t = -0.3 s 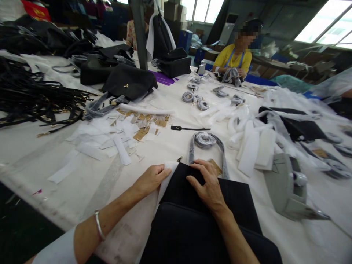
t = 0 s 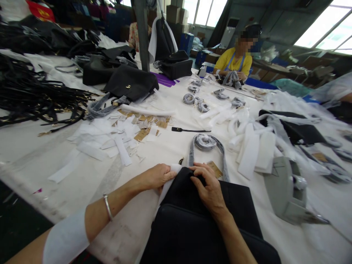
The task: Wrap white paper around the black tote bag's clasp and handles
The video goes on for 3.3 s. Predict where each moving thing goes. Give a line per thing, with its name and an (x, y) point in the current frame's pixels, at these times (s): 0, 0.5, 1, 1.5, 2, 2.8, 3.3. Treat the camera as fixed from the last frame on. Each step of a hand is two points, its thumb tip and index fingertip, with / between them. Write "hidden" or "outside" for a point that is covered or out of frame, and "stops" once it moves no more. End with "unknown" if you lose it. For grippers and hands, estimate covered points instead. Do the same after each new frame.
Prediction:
black tote bag with wrapped handles and coiled strap: (202, 224) (204, 221) (207, 221) (208, 221) (214, 229) (212, 232) (212, 228)
left hand: (177, 172)/(169, 184) (179, 171)/(171, 175) (177, 168)/(174, 175) (183, 175)/(174, 175) (180, 162)/(180, 168) (166, 220)/(157, 219) (166, 211)/(154, 219)
right hand: (194, 176)/(194, 178) (191, 175)/(191, 163) (197, 172)/(199, 160) (197, 172)/(195, 165) (200, 174)/(196, 169) (190, 177)/(188, 168) (190, 175)/(189, 167)

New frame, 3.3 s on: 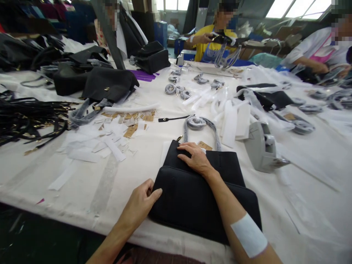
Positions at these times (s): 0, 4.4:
black tote bag with wrapped handles and coiled strap: (201, 189) outside
left hand: (162, 187)/(152, 195) (211, 152)/(209, 153)
right hand: (179, 155)/(177, 148) (335, 189)/(325, 188)

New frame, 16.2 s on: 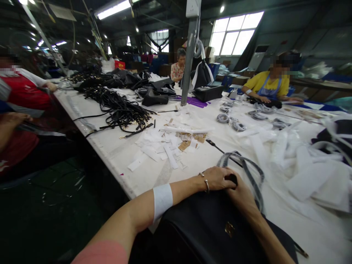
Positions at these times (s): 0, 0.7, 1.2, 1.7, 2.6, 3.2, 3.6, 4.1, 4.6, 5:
black tote bag with gold clasp: (217, 233) (217, 224) (216, 221) (206, 212) (208, 216) (210, 215) (217, 224) (222, 223) (210, 214) (207, 208)
left hand: (236, 186)/(235, 180) (167, 152)/(169, 152) (174, 154)/(174, 155) (195, 150)/(192, 143) (148, 158)/(146, 150) (163, 143)/(162, 141) (193, 149)/(191, 152) (223, 165)/(213, 166) (188, 159)/(184, 161) (154, 138)/(151, 134)
right hand: (225, 183)/(226, 168) (223, 178)/(221, 179) (222, 179)/(221, 178) (222, 180)/(223, 179) (222, 180)/(222, 179) (223, 179)/(222, 178) (227, 178)/(225, 173) (247, 176)/(241, 171) (229, 178)/(230, 176) (229, 178)/(234, 170)

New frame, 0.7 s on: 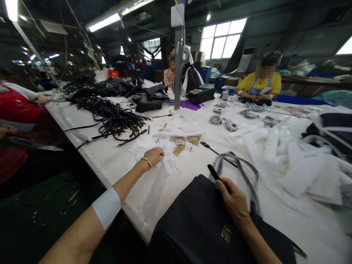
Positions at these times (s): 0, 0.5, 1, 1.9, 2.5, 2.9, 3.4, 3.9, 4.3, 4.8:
black tote bag with gold clasp: (215, 231) (214, 227) (203, 219) (206, 223) (208, 222) (214, 231) (218, 230) (208, 220) (205, 214) (205, 211)
pile of small white paper strips: (154, 150) (154, 150) (154, 150) (154, 150) (154, 150) (154, 150) (154, 150) (154, 150) (158, 151) (166, 159)
left hand: (162, 158)/(164, 158) (169, 159)/(169, 160) (190, 153)/(187, 147) (142, 166)/(141, 158) (157, 149)/(156, 147) (185, 154)/(185, 157) (216, 168)/(207, 169) (182, 164)/(179, 166) (149, 145)/(145, 140) (164, 166)/(166, 159)
right hand: (218, 181)/(217, 182) (217, 182)/(216, 181) (217, 183)/(219, 182) (217, 184)/(218, 182) (217, 182)/(218, 181) (222, 180)/(220, 176) (240, 177)/(235, 172) (224, 180)/(225, 178) (224, 180)/(229, 171) (222, 181)/(227, 174)

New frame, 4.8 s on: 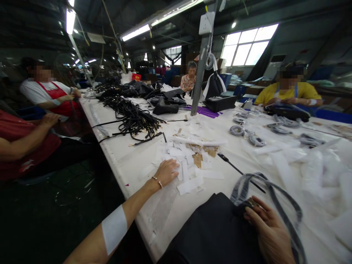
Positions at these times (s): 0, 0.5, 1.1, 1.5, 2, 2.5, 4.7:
pile of small white paper strips: (179, 166) (177, 164) (177, 162) (178, 163) (176, 159) (176, 157) (177, 161)
left hand: (176, 173)/(179, 166) (149, 169)/(147, 167) (159, 155)/(160, 151) (171, 162)/(175, 159) (174, 157)/(177, 155) (180, 151)/(182, 150) (214, 127)/(214, 123)

